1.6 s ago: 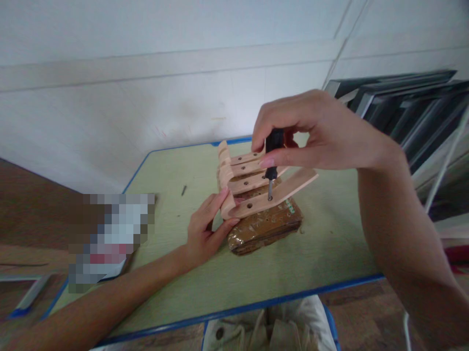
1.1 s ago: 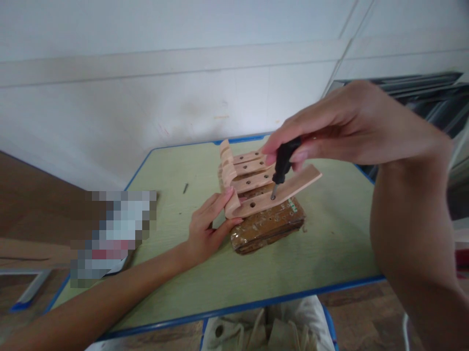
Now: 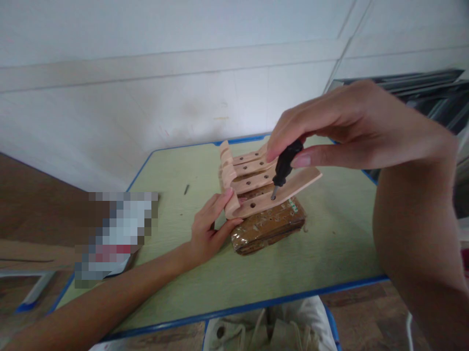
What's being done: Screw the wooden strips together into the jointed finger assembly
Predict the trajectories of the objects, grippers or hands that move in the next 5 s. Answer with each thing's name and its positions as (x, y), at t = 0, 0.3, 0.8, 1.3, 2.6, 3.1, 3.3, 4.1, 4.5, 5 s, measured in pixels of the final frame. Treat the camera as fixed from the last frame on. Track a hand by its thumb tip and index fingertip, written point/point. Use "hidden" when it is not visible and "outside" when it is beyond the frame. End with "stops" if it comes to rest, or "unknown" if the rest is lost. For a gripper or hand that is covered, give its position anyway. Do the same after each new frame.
right hand: (293, 162)/(270, 164) (287, 162)/(273, 161) (261, 161)/(309, 145) (277, 156)/(267, 155) (257, 160)/(307, 155) (280, 160)/(263, 164) (266, 169)/(276, 159) (268, 163)/(270, 158) (285, 163)/(278, 160) (282, 154)/(281, 151)

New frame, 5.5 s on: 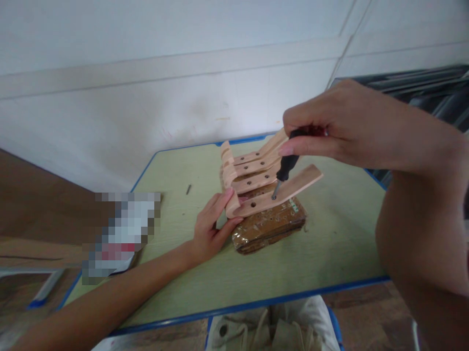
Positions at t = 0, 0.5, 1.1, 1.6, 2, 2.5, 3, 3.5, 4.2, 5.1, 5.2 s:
right hand: (275, 150)/(315, 151) (269, 164)/(270, 159) (293, 145)/(286, 155) (270, 136)/(321, 139) (277, 158)/(268, 162) (274, 151)/(280, 153) (262, 143)/(317, 147) (278, 178)/(280, 160) (298, 151)/(281, 158) (264, 146)/(327, 145) (265, 150)/(315, 150)

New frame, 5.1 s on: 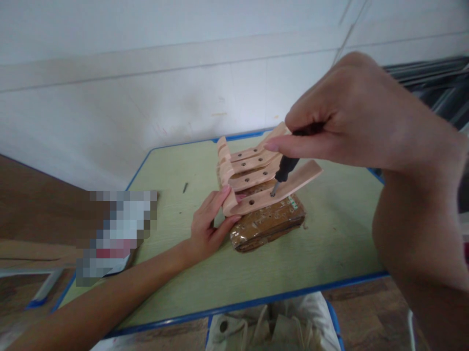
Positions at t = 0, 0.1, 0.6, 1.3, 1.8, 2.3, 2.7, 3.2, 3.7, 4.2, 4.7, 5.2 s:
right hand: (261, 141)/(328, 140) (262, 145)/(316, 145) (298, 149)/(281, 150) (282, 141)/(289, 139) (248, 133)/(326, 131) (281, 152)/(276, 155) (294, 150)/(281, 153) (285, 145)/(290, 142) (268, 144)/(327, 138) (263, 150)/(290, 150) (276, 160)/(281, 155) (296, 151)/(281, 148)

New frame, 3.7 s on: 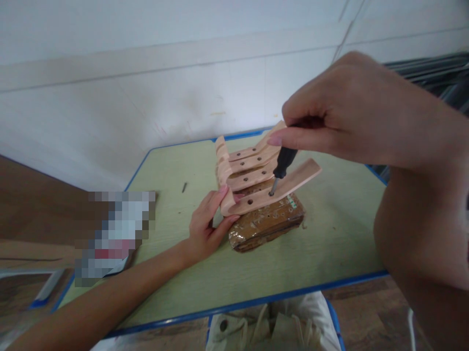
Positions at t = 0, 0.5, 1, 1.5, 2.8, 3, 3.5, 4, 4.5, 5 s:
black-handled screwdriver: (286, 157) (286, 159) (280, 160) (281, 159) (281, 159) (285, 158) (288, 157) (284, 155) (264, 156) (334, 107)
right hand: (263, 144)/(324, 136) (258, 150)/(287, 150) (271, 160)/(278, 154) (290, 150)/(278, 147) (297, 150)/(281, 152) (303, 151)/(282, 147) (276, 137)/(304, 140) (265, 117)/(319, 125) (243, 147)/(281, 151) (348, 98)/(337, 102)

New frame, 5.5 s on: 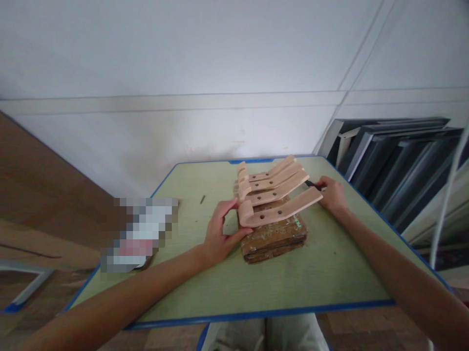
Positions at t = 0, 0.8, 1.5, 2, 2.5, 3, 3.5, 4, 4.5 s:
black-handled screwdriver: (311, 184) (312, 184) (312, 181) (311, 182) (311, 182) (334, 159) (304, 140) (271, 167) (267, 168)
small dark screw: (203, 199) (204, 199) (233, 178) (266, 208) (265, 211) stops
left hand: (251, 231)/(236, 201) (206, 197)/(199, 199) (237, 176)/(234, 175) (267, 207)/(270, 208) (267, 210)/(267, 209) (265, 214)/(264, 196) (263, 213)/(261, 201) stops
right hand: (311, 182)/(313, 181) (310, 184)/(313, 182) (314, 181)/(315, 179) (313, 180)/(314, 179) (313, 180)/(314, 178) (348, 157)/(342, 156) (331, 98)/(328, 112) (273, 133)/(274, 155) (269, 143)/(266, 159)

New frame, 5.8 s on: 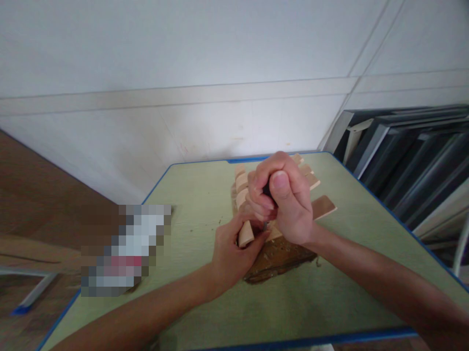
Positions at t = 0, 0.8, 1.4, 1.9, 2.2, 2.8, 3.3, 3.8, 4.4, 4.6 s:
black-handled screwdriver: (267, 191) (266, 193) (263, 193) (258, 193) (262, 197) (262, 192) (264, 193) (272, 194) (274, 193) (276, 196)
small dark screw: (267, 228) (262, 235) (262, 236) (258, 238) (257, 240) (263, 231) (267, 229) stops
left hand: (264, 229)/(261, 228) (269, 235)/(260, 228) (270, 235)/(261, 227) (264, 239)/(251, 215) (247, 241)/(246, 218) stops
right hand: (275, 179)/(262, 192) (273, 182)/(263, 195) (267, 183)/(260, 196) (262, 172)/(226, 181) (271, 184)/(253, 179) (252, 196)/(260, 182) (270, 186)/(265, 187) (279, 186)/(256, 182) (261, 197)/(280, 184) (259, 191)/(296, 180)

